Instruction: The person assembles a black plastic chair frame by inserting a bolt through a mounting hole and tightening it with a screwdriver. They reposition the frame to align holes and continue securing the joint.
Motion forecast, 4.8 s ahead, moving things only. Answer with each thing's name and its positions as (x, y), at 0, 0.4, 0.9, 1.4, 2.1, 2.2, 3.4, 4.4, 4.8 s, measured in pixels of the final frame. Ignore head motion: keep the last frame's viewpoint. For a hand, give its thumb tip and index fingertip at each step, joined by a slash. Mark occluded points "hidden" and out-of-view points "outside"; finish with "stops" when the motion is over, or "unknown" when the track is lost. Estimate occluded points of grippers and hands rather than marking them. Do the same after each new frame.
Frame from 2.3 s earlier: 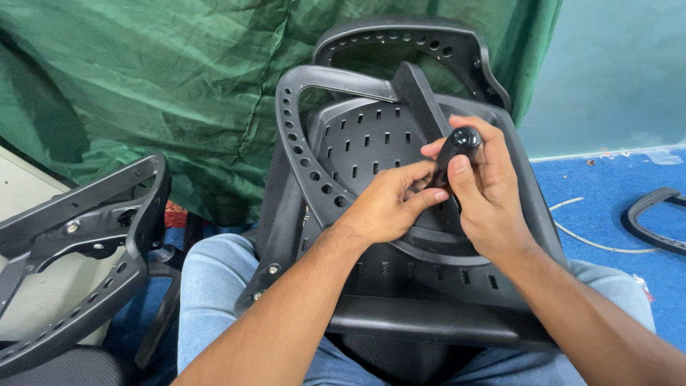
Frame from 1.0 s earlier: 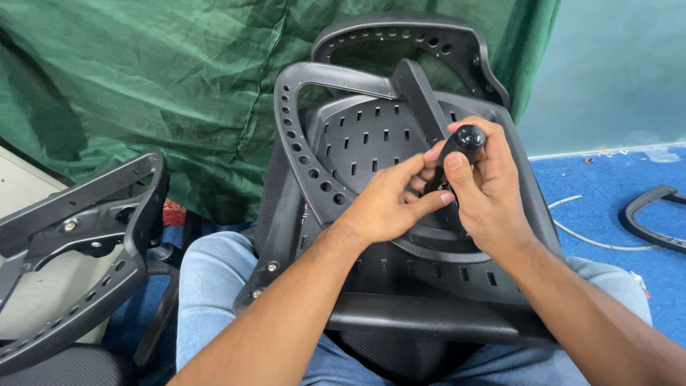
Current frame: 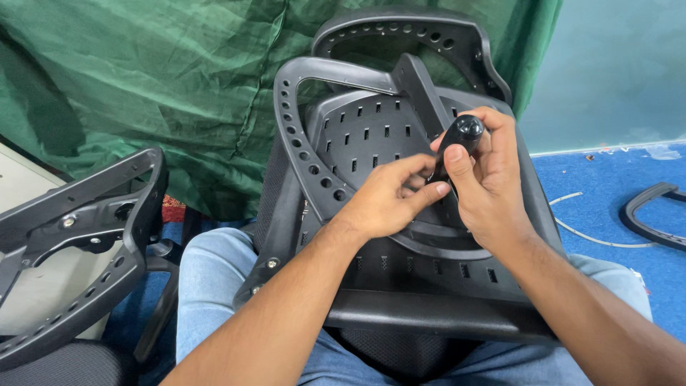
black-handled screwdriver: (458, 145) (461, 150) (454, 144) (458, 158) (447, 161) (450, 162) (454, 153) stops
left hand: (446, 191)/(443, 171) (446, 193)/(448, 173) (438, 191)/(440, 178) (446, 203)/(442, 193) (440, 202)/(442, 174) (441, 200)/(445, 175) (443, 196)/(443, 182) (444, 196)/(446, 175) (441, 198)/(442, 189)
right hand: (448, 148)/(463, 121) (439, 156)/(459, 129) (444, 150)/(453, 117) (443, 165)/(449, 127) (428, 177)/(442, 145) (426, 175)/(444, 145) (438, 162)/(451, 132) (437, 163)/(450, 132) (445, 164)/(451, 126)

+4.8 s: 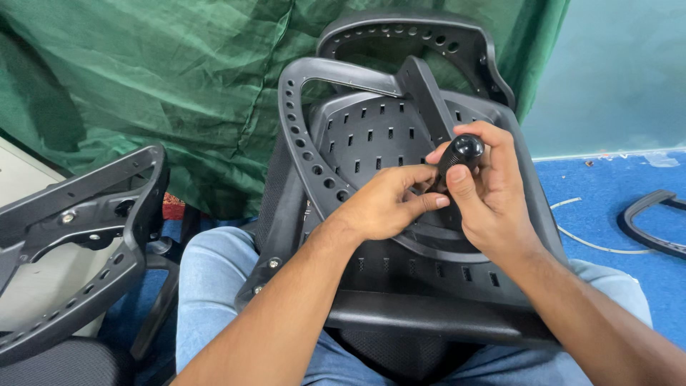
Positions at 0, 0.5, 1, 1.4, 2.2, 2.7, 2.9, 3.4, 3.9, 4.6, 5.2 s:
black-handled screwdriver: (458, 160) (458, 162) (466, 164) (464, 163) (465, 154) (464, 167) (478, 166) (462, 142) (466, 164) (490, 141) (518, 107)
black plastic armrest frame with holes: (324, 178) (324, 178) (324, 178) (324, 178) (324, 178) (324, 178) (324, 178) (325, 185) (328, 186) (345, 191) (383, 183)
left hand: (447, 202)/(448, 193) (447, 207)/(440, 188) (449, 210)/(441, 189) (448, 203)/(446, 186) (442, 196)/(446, 179) (399, 163)/(402, 151) (344, 147)/(331, 131) (311, 164)/(272, 152) (310, 156)/(292, 166) (308, 143)/(307, 155) (324, 157)/(327, 162)
right hand: (453, 168)/(459, 131) (444, 171)/(464, 134) (447, 168)/(466, 139) (449, 168)/(463, 134) (448, 163)/(473, 128) (479, 140)/(478, 114) (494, 114)/(485, 100) (441, 155)/(455, 137) (453, 180)/(463, 166) (477, 160)/(481, 154) (489, 125)/(502, 92)

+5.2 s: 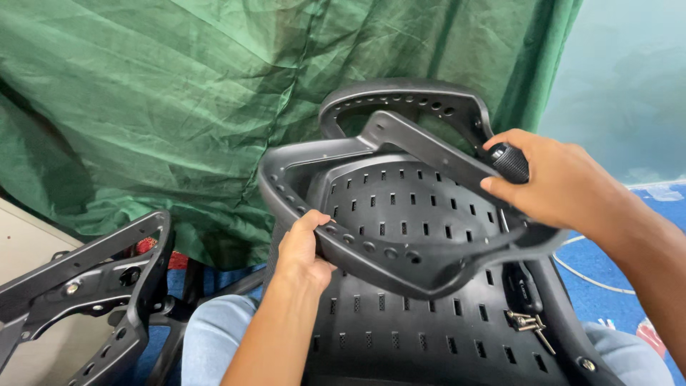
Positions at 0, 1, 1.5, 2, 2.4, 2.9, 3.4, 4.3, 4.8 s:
black-handled screwdriver: (511, 166) (521, 248) (490, 238) (537, 217) (557, 206) (552, 167) (533, 172) (511, 174) (480, 144)
black plastic armrest frame with holes: (379, 252) (436, 204) (444, 200) (489, 183) (504, 185) (499, 166) (486, 182) (479, 191) (474, 192)
left hand: (323, 214)/(327, 218) (367, 221)/(366, 234) (374, 218)/(380, 223) (313, 193)/(325, 202) (323, 178)/(342, 205) (333, 204)/(343, 216) (362, 250)/(356, 251) (367, 231)/(372, 272) (372, 237)/(362, 270)
right hand: (484, 185)/(495, 150) (481, 189)/(495, 203) (476, 189)/(488, 192) (529, 170)/(539, 175) (540, 161)/(548, 166) (515, 135)/(524, 141) (487, 149)/(498, 148) (465, 161)/(467, 146) (465, 160)/(466, 132)

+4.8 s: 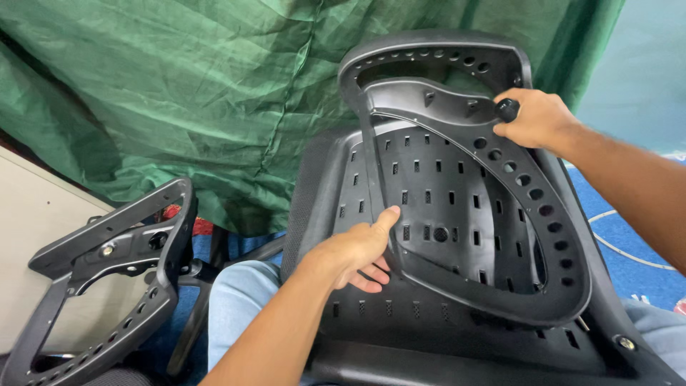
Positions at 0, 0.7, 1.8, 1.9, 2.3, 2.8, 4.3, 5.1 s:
black-handled screwdriver: (510, 112) (423, 215) (339, 281) (340, 281) (338, 283) (339, 280) (485, 227) (492, 263)
left hand: (393, 211)/(382, 245) (390, 202)/(382, 233) (315, 257)/(322, 245) (318, 255)/(323, 249) (319, 257)/(325, 249) (324, 257)/(324, 249) (388, 166)/(385, 170) (411, 245)/(417, 232)
right hand: (493, 130)/(495, 99) (425, 231)/(425, 224) (341, 310)/(344, 301) (342, 309)/(345, 298) (340, 307)/(339, 293) (344, 304)/(332, 276) (422, 209)/(408, 182) (431, 243)/(426, 238)

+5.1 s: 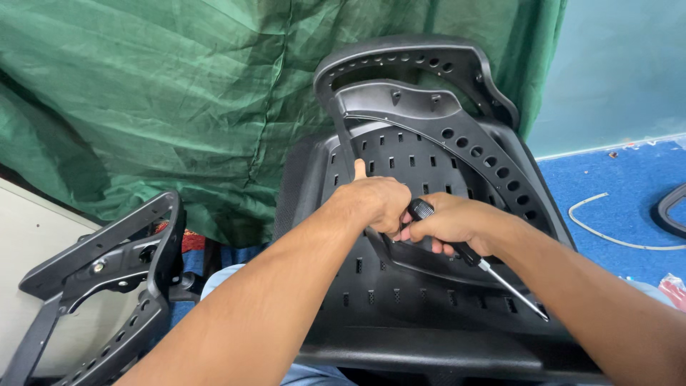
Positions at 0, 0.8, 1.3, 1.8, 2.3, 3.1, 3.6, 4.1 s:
black-handled screwdriver: (466, 252) (464, 259) (465, 259) (464, 260) (465, 262) (452, 257) (458, 263) (459, 261)
left hand: (390, 240)/(395, 228) (394, 245)/(393, 228) (389, 246)/(395, 232) (390, 241)/(393, 229) (383, 239)/(391, 237) (346, 182)/(353, 213) (395, 205)/(396, 228) (401, 224)/(396, 234)
right hand: (408, 237)/(405, 233) (403, 244)/(406, 238) (402, 243)/(409, 238) (405, 243)/(404, 238) (403, 242)/(408, 237) (396, 239)/(398, 233) (399, 250)/(396, 242) (396, 255)/(402, 247)

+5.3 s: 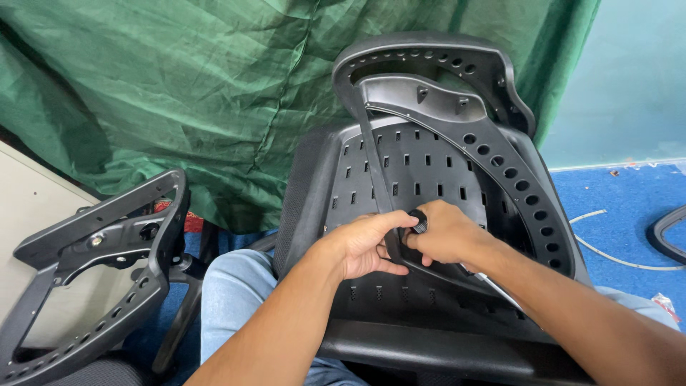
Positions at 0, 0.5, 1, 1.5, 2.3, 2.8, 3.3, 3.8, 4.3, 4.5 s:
black-handled screwdriver: (467, 266) (467, 267) (475, 251) (450, 153) (416, 167) (416, 167) (425, 171) (426, 173) (432, 175) (435, 171)
left hand: (412, 219)/(418, 230) (413, 219)/(419, 230) (412, 213)/(418, 228) (383, 178)/(400, 223) (388, 177)/(405, 224) (389, 177)/(406, 225) (398, 185)/(404, 224) (404, 191)/(402, 224) (404, 194)/(371, 217) (394, 187)/(362, 165)
right hand: (408, 242)/(410, 238) (407, 240)/(411, 238) (421, 224)/(425, 217) (455, 101)/(456, 101) (405, 123)/(406, 120) (407, 124)/(406, 121) (419, 128)/(420, 123) (420, 131)/(421, 126) (431, 132)/(432, 127) (435, 126)/(438, 124)

